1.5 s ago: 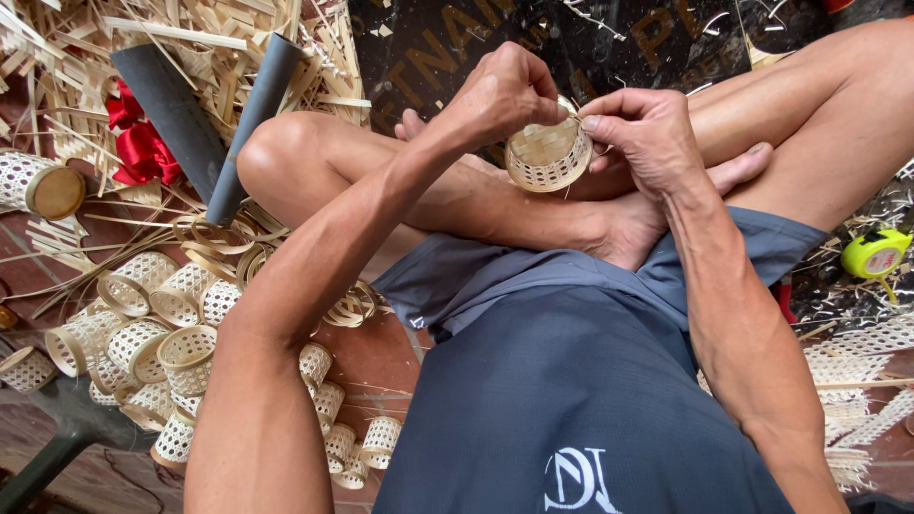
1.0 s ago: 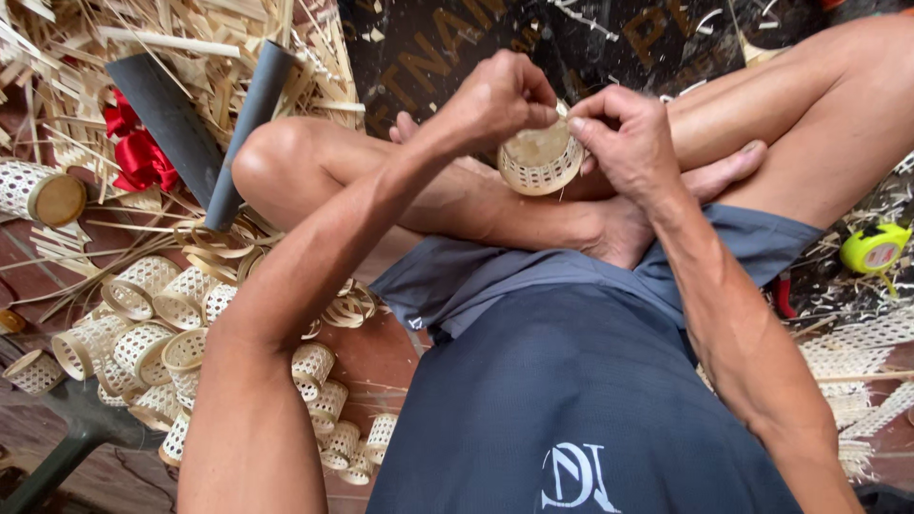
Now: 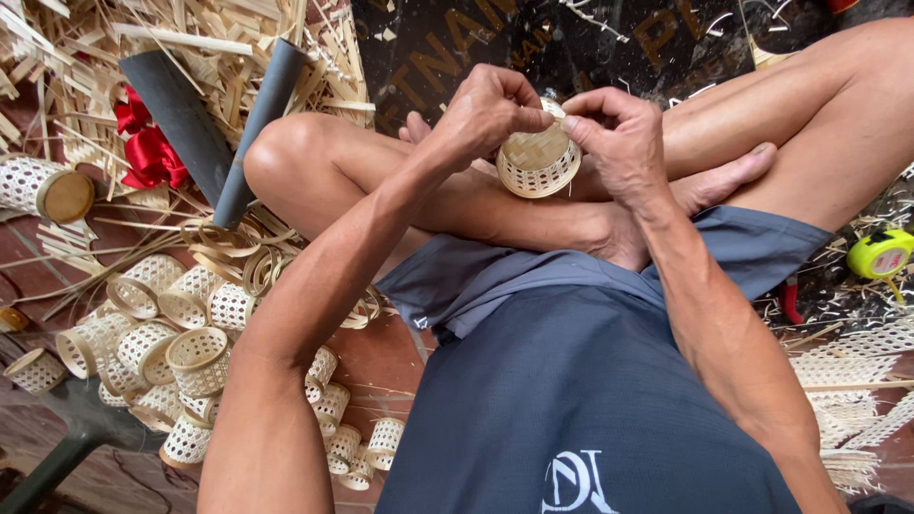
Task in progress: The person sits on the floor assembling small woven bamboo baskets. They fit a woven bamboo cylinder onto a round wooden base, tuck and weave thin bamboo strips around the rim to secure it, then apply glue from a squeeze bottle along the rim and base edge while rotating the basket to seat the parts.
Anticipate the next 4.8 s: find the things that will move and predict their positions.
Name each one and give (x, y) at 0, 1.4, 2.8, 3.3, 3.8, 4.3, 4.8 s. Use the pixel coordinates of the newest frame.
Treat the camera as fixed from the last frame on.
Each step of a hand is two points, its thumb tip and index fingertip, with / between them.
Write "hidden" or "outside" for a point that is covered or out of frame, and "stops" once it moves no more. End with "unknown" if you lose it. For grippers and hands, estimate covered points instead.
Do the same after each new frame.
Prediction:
small woven bamboo basket: (540, 154) (535, 167) (519, 157) (523, 145) (525, 143) (525, 138) (535, 134)
left hand: (549, 119)/(535, 117) (536, 147)/(521, 136) (524, 126)/(503, 121) (504, 112)/(503, 113) (501, 115)/(499, 116) (505, 117)/(493, 122) (514, 106)/(503, 116)
right hand: (564, 123)/(565, 112) (544, 157)/(546, 138) (540, 128)/(541, 124) (551, 110)/(551, 99) (548, 106)/(547, 99) (540, 102)/(541, 96) (542, 96)/(562, 102)

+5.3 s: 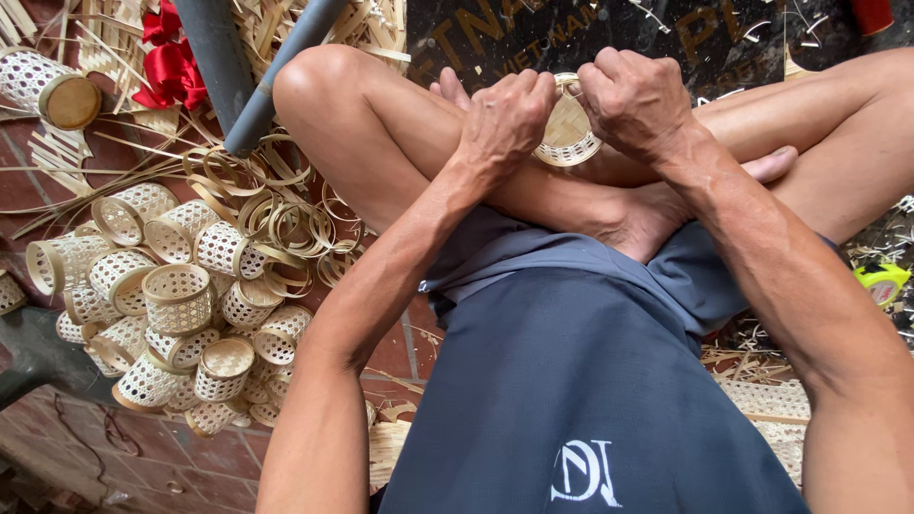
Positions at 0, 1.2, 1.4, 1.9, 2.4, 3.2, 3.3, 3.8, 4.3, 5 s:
small woven bamboo basket: (567, 124) (545, 176) (547, 174) (542, 165) (547, 147) (554, 198) (552, 198) (555, 159) (581, 179) (603, 191)
left hand: (551, 95)/(538, 99) (505, 201)/(502, 174) (509, 203)/(503, 171) (492, 187)/(492, 157) (523, 204)/(489, 121) (577, 241)/(512, 138) (574, 245)/(511, 145) (495, 160)/(561, 152) (582, 263)/(536, 127) (610, 255)/(576, 151)
right hand: (577, 86)/(600, 94) (585, 191)/(586, 144) (584, 197)/(589, 142) (579, 187)/(581, 144) (601, 151)/(588, 137) (602, 204)/(598, 176) (601, 202)/(595, 174) (663, 184)/(680, 174) (696, 232)/(651, 174) (677, 181)/(650, 172)

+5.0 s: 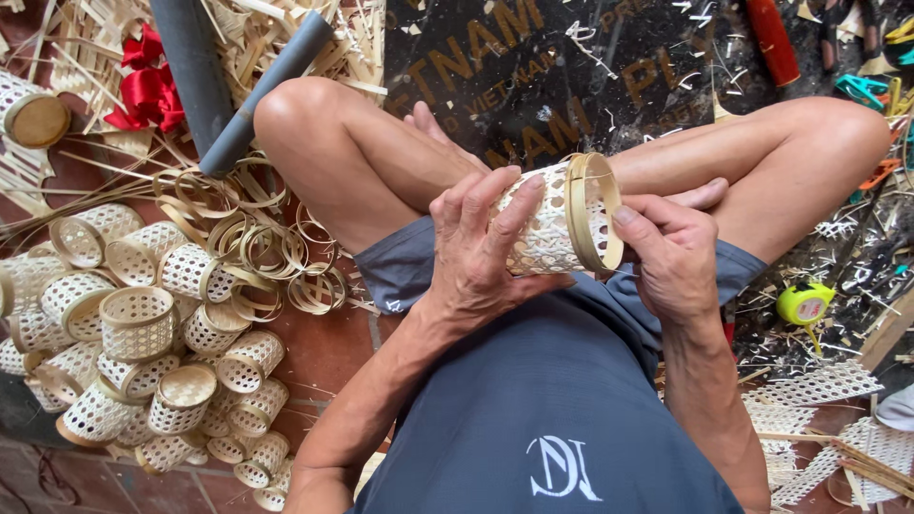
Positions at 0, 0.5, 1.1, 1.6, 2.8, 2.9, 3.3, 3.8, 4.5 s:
small woven bamboo basket: (560, 217) (564, 226) (553, 226) (571, 226) (535, 123) (541, 130) (550, 215) (567, 243) (583, 241)
glue squeeze bottle with red cap: hidden hidden hidden hidden hidden hidden (898, 167) (798, 223) (796, 246)
left hand: (568, 274)/(534, 181) (573, 282)/(570, 202) (553, 266)/(597, 244) (533, 296)/(505, 164) (446, 128)/(507, 79) (448, 129)/(515, 72) (448, 182)/(556, 130) (462, 196)/(567, 188) (472, 212)/(572, 192)
right hand: (624, 209)/(601, 202) (615, 211)/(587, 206) (600, 222)/(591, 206) (635, 239)/(643, 219) unknown

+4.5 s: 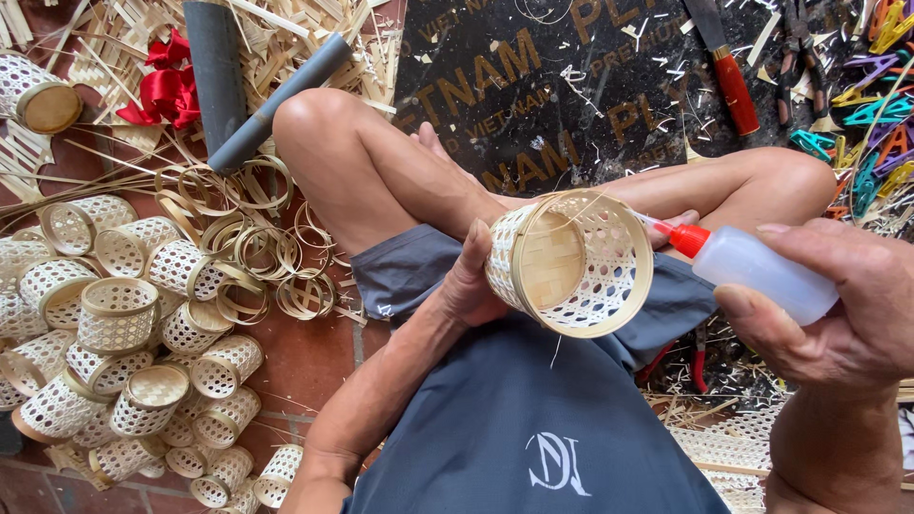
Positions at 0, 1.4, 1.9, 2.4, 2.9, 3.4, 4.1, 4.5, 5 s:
small woven bamboo basket: (570, 263) (573, 263) (576, 262) (579, 261) (565, 223) (534, 236) (532, 259) (530, 262) (537, 204)
glue squeeze bottle with red cap: (751, 270) (753, 300) (717, 297) (728, 314) (728, 335) (762, 371) (761, 363) (760, 361) (759, 324)
left hand: (472, 228)/(561, 220) (482, 247)/(555, 184) (486, 252)/(556, 184) (491, 250)/(556, 183) (472, 226)/(537, 174) (455, 277)/(481, 149) (465, 327)/(460, 172) (470, 340)/(451, 180) (433, 217)/(547, 198)
right hand: (727, 281)/(788, 229) (729, 306)/(785, 253) (694, 305)/(744, 250) (701, 329)/(756, 271) (712, 352)/(756, 290) (734, 380)/(784, 337) (730, 372)/(790, 337) (729, 370)/(789, 337) (728, 330)/(768, 286)

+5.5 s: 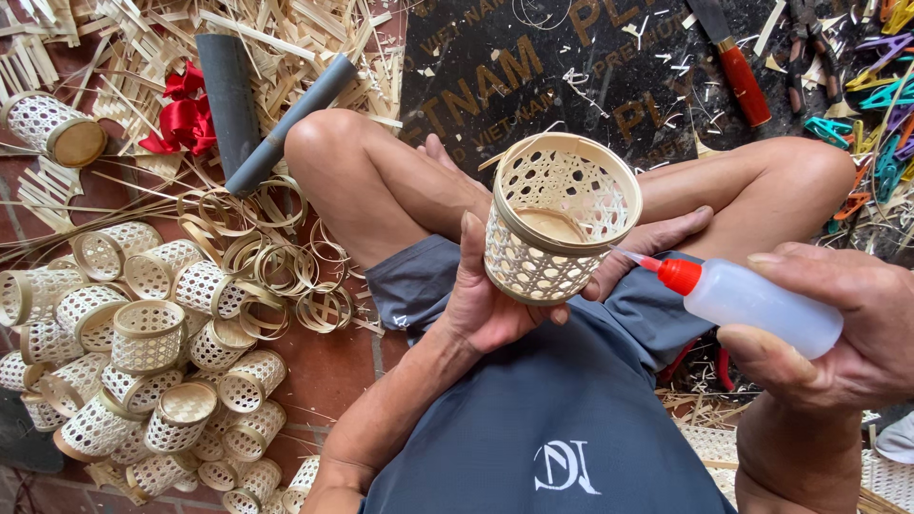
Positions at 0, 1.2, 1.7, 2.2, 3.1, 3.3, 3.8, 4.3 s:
small woven bamboo basket: (560, 218) (548, 236) (544, 256) (557, 293) (525, 179) (495, 149) (496, 146) (559, 154)
glue squeeze bottle with red cap: (751, 304) (768, 302) (769, 319) (774, 307) (673, 86) (646, 49) stops
left hand: (458, 218)/(564, 215) (451, 220)/(568, 229) (447, 242)/(545, 224) (456, 258)/(550, 237) (448, 219)/(524, 163) (427, 196)/(511, 145) (438, 192)/(525, 147) (516, 217)/(495, 162)
right hand: (727, 339)/(738, 266) (750, 319)/(774, 257) (755, 344)/(767, 280) (759, 335)/(756, 287) (648, 101)/(672, 75) (627, 58)/(656, 32) (642, 109)/(655, 104) (609, 134)/(611, 119)

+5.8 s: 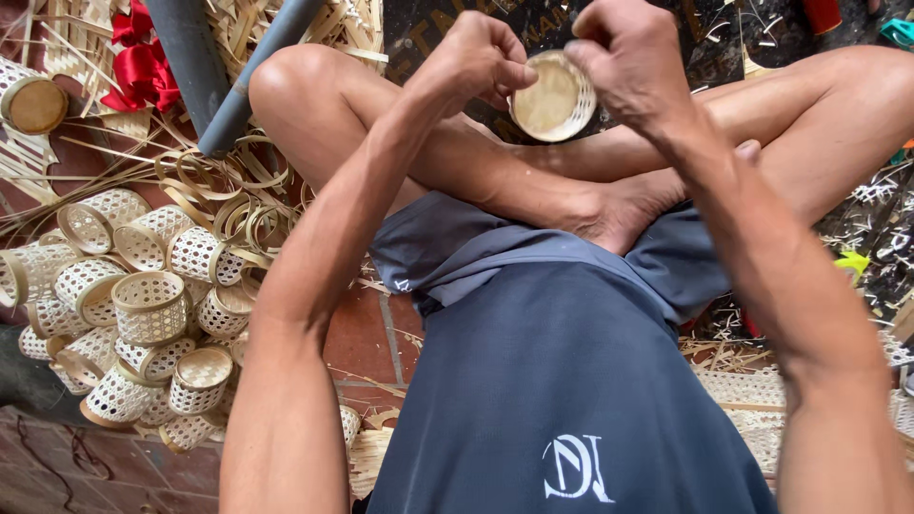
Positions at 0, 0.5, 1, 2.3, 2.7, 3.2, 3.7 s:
small woven bamboo basket: (553, 97) (579, 81) (584, 82) (589, 106) (597, 107) (593, 107) (577, 149)
left hand: (534, 75)/(519, 71) (560, 97)/(553, 85) (569, 103)/(560, 89) (565, 122)/(554, 119) (553, 96)/(552, 91) (555, 168)/(563, 67) (558, 214)/(557, 96)
right hand: (567, 45)/(580, 35) (561, 69)/(562, 69) (566, 68)/(566, 62) (543, 151)/(545, 135) (651, 95)/(656, 90) (644, 101)/(634, 95) (662, 101)/(630, 109)

